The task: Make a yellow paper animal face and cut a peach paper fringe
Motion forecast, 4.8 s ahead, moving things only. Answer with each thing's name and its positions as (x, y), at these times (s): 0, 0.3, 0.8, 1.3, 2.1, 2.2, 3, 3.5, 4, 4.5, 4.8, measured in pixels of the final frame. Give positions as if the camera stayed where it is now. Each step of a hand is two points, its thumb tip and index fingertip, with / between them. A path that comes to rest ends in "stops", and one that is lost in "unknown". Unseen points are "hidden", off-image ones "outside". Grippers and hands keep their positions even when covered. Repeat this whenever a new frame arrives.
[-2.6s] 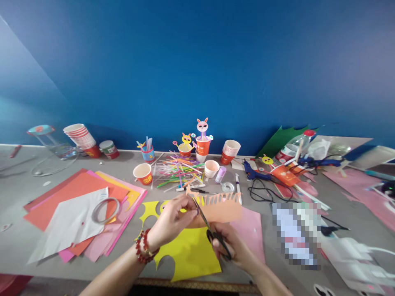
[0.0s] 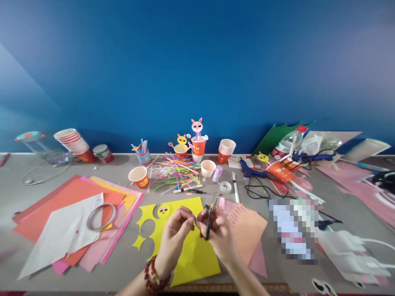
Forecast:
black-handled scissors: (209, 219) (206, 222) (209, 218) (218, 214) (219, 214) (219, 214) (217, 216) (212, 218) (208, 218) (207, 223) (207, 225)
small pink paper ear piece: (194, 219) (195, 224) (198, 226) (206, 224) (207, 224) (207, 224) (203, 229) (198, 235) (195, 235) stops
left hand: (192, 217)/(192, 224) (191, 217)/(193, 225) (187, 214)/(189, 218) (190, 193)/(189, 195) (188, 194)/(190, 196) (188, 194)/(190, 196) (185, 224)/(193, 226) (187, 234)/(196, 236) (188, 236)/(199, 238) (193, 231)/(194, 232) (191, 230)/(193, 231)
right hand: (194, 224)/(204, 219) (193, 228)/(202, 221) (199, 222)/(205, 216) (207, 221)/(212, 216) (208, 220)/(214, 216) (208, 221)/(214, 216) (204, 225)/(211, 219) (200, 229)/(206, 222) (196, 233)/(202, 222) (196, 229)/(203, 226) (196, 230)/(203, 226)

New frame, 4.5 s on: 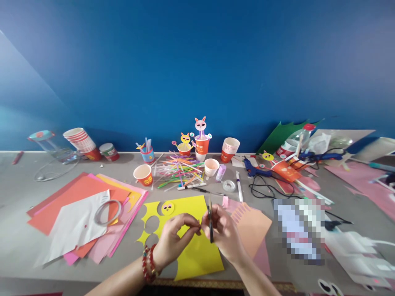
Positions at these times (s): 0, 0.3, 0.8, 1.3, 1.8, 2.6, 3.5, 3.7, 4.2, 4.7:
black-handled scissors: (211, 220) (211, 222) (210, 221) (208, 235) (206, 234) (213, 228) (223, 215) stops
small pink paper ear piece: (200, 229) (198, 228) (197, 227) (194, 222) (194, 222) (190, 219) (184, 210) (184, 209) stops
left hand: (197, 228)/(198, 229) (195, 227)/(197, 227) (194, 223)/(195, 223) (192, 218)/(188, 193) (191, 218)/(187, 186) (187, 215)/(185, 190) (183, 208)/(185, 209) (187, 205)/(189, 208) (184, 199)/(185, 202) (167, 206)/(171, 199)
right hand: (200, 226)/(207, 223) (200, 227)/(207, 223) (197, 227)/(204, 222) (208, 247)/(209, 249) (208, 248)/(215, 249) (208, 235)/(222, 236) (232, 217)/(227, 211) (230, 218)/(228, 212) (229, 216)/(229, 214) (232, 219)/(228, 214)

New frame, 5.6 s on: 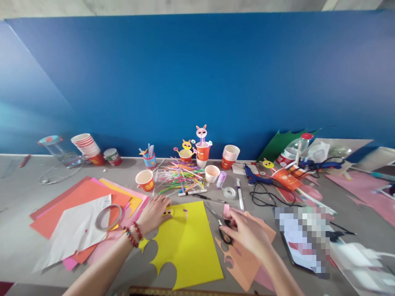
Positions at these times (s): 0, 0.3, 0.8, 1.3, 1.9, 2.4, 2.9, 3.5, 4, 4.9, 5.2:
round yellow paper face: (168, 212) (168, 212) (178, 219) (183, 214) (189, 217) (190, 219) (192, 224) (193, 235) (196, 258) (172, 201) (171, 194)
purple and white glue stick: (221, 180) (221, 180) (221, 180) (221, 180) (221, 180) (222, 179) (223, 195) (216, 219) (209, 242) (224, 221) (226, 219)
purple glue stick cap: (223, 175) (223, 175) (223, 175) (223, 175) (223, 175) (223, 175) (227, 195) (209, 205) (196, 240) (170, 195) (168, 207)
left hand: (172, 213)/(169, 209) (173, 212)/(170, 209) (183, 219)/(179, 219) (180, 221)/(191, 201) (192, 218)/(197, 212) (192, 217)/(191, 215) (187, 224)/(201, 210) (187, 229)/(202, 228) (195, 260)/(192, 256) (174, 201)/(176, 200) (175, 195)/(176, 198)
right hand: (225, 226)/(227, 221) (224, 226)/(227, 222) (201, 224)/(201, 231) (200, 224)/(205, 228) (222, 188)/(225, 187) (218, 181)/(222, 181) (220, 198)/(218, 190) (213, 219)/(211, 223) (205, 247)/(212, 250) (222, 221)/(220, 218) (223, 220)/(222, 215)

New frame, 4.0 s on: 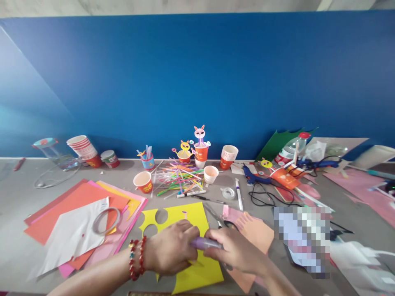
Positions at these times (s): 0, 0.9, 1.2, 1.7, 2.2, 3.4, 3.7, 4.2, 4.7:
round yellow paper face: (195, 261) (171, 202) (170, 196) (192, 219) (198, 220) (203, 217) stops
purple and white glue stick: (209, 244) (224, 223) (225, 220) (216, 212) (219, 214) (213, 235) (212, 235) (212, 235) (215, 230)
purple glue stick cap: (195, 243) (169, 196) (167, 209) (164, 213) stops
left hand: (194, 263)/(192, 259) (173, 202)/(175, 202) (174, 197)/(175, 199) (199, 220)/(200, 230) (198, 219)/(206, 214) (200, 225)/(208, 215) (202, 225)/(209, 215) (201, 225)/(207, 214) (199, 227)/(206, 213)
right hand: (204, 250)/(212, 252) (222, 223)/(220, 220) (222, 222)/(221, 216) (208, 218)/(209, 205) (211, 216)/(213, 205) (207, 232)/(204, 220) (206, 231)/(203, 221) (205, 229)/(203, 219) (207, 225)/(206, 220)

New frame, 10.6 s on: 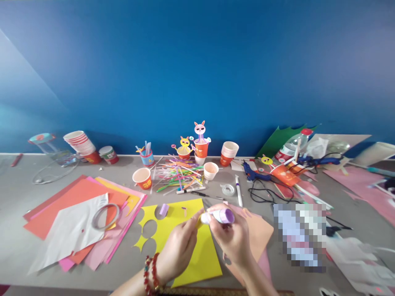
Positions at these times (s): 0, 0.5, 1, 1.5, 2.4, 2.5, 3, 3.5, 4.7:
round yellow paper face: (201, 219) (185, 219) (171, 218) (155, 213) (155, 208) (153, 209) (186, 225) (184, 224) (181, 220)
purple and white glue stick: (217, 216) (231, 207) (221, 205) (226, 186) (217, 187) stops
purple glue stick cap: (164, 210) (164, 210) (164, 210) (164, 210) (201, 187) (205, 185) (223, 174) (220, 177) (219, 180)
left hand: (197, 230)/(204, 212) (182, 220)/(187, 206) (170, 220)/(172, 211) (153, 213)/(154, 210) (151, 209)/(149, 199) (150, 209)/(148, 199) (183, 224)/(183, 215) (181, 222)/(182, 214) (178, 219)/(179, 212)
right hand: (210, 213)/(210, 215) (226, 204)/(222, 203) (226, 206)/(224, 202) (221, 190)/(224, 179) (168, 212)/(163, 215) (166, 211)/(163, 213) (225, 176)/(225, 167) (222, 182)/(220, 172) (219, 185)/(220, 174)

